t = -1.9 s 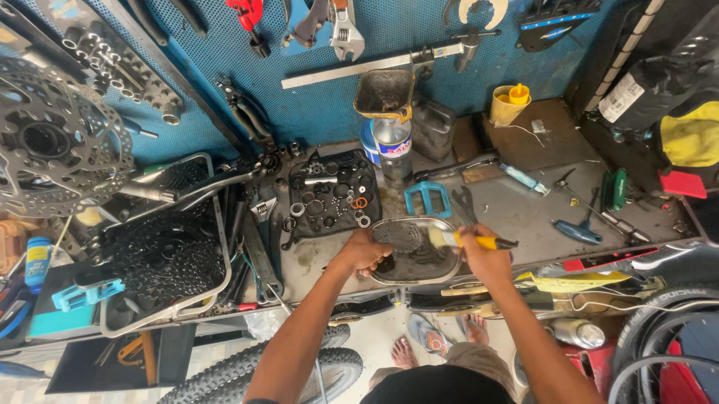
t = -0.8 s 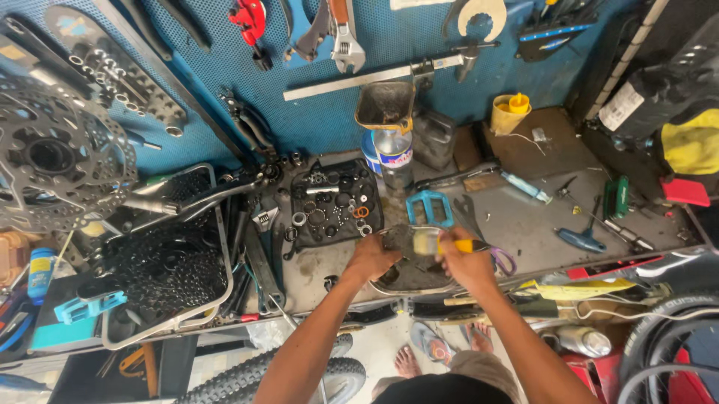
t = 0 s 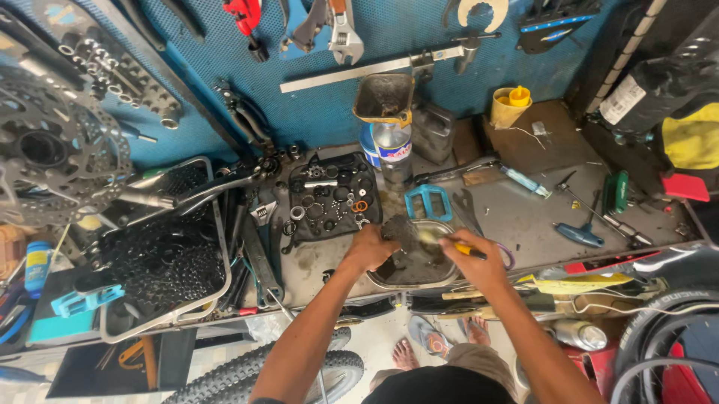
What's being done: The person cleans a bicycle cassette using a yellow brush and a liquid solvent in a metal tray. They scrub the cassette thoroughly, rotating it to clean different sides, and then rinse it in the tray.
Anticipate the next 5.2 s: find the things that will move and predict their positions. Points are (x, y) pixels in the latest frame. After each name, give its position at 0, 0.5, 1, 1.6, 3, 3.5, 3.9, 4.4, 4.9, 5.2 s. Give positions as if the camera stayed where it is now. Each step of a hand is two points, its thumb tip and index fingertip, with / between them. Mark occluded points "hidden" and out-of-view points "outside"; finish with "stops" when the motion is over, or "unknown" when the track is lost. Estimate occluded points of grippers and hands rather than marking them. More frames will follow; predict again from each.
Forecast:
metal bicycle cassette: (399, 235) (401, 232) (398, 231) (396, 226) (394, 224) (397, 220) (404, 221) (400, 235) (384, 237) (385, 246)
yellow-handled brush: (454, 244) (445, 246) (450, 245) (457, 249) (457, 248) (432, 261) stops
left hand: (399, 245)/(389, 245) (404, 245)/(390, 240) (406, 246)/(390, 240) (391, 240)/(382, 241) (395, 237)/(388, 237) (388, 237)/(379, 240) (401, 238)/(393, 244) (407, 254)/(406, 247) (374, 253)/(367, 244) (373, 261)/(364, 253)
right hand: (436, 243)/(441, 241) (442, 234)/(443, 242) (440, 236)/(441, 245) (444, 250)/(450, 246) (439, 244)/(437, 242) (442, 265)/(425, 244) (423, 220)/(423, 206) (409, 230)/(417, 219) (404, 232)/(403, 220) (402, 240)/(399, 229)

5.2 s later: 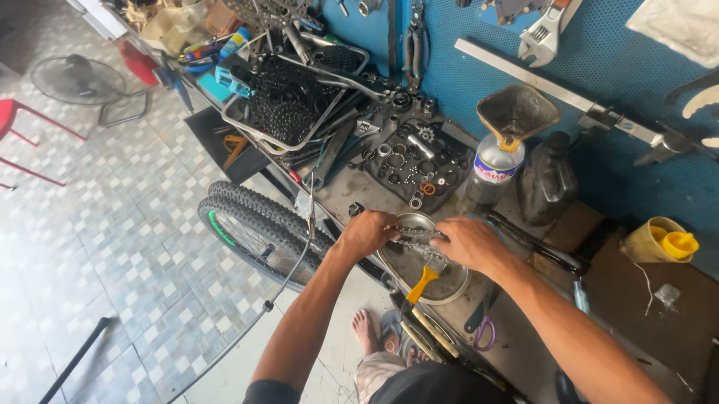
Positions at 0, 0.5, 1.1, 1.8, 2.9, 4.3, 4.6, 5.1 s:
metal bicycle cassette: (417, 235) (414, 229) (412, 214) (407, 216) (412, 222) (412, 238) (405, 235) (405, 234)
yellow-handled brush: (424, 281) (424, 281) (424, 281) (424, 281) (424, 281) (463, 271) (446, 255) (451, 267)
left hand: (398, 235)/(400, 224) (394, 228)/(395, 219) (403, 209)/(401, 223) (398, 213)/(417, 218) (416, 237)/(419, 224) (390, 218)/(399, 216) (395, 215)/(407, 214) (387, 213)/(399, 216)
right hand: (432, 243)/(440, 235) (431, 229)/(436, 219) (421, 212)/(433, 203) (411, 220)/(416, 210) (408, 223)/(412, 214) (452, 277)/(452, 265) (436, 258)/(432, 243) (436, 265)/(432, 253)

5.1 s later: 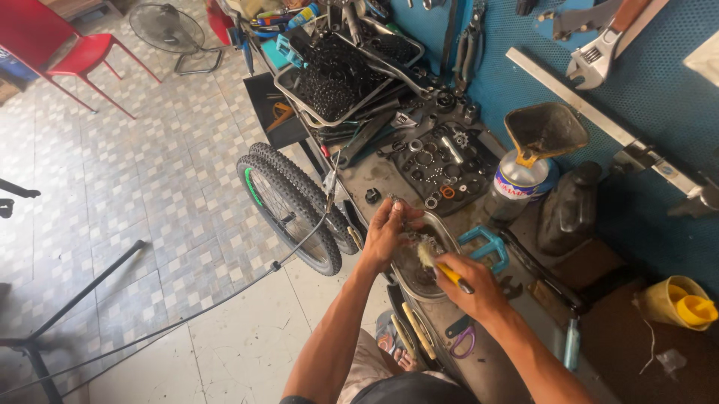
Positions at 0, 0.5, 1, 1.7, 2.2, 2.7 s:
left hand: (402, 206)/(412, 212) (406, 203)/(416, 209) (397, 203)/(410, 210) (399, 208)/(419, 219) (403, 211)/(419, 220) (420, 230)/(436, 231)
right hand: (434, 266)/(434, 254) (436, 264)/(435, 249) (441, 277)/(439, 263) (428, 265)/(426, 250) (431, 265)/(430, 250) (426, 250)/(432, 246)

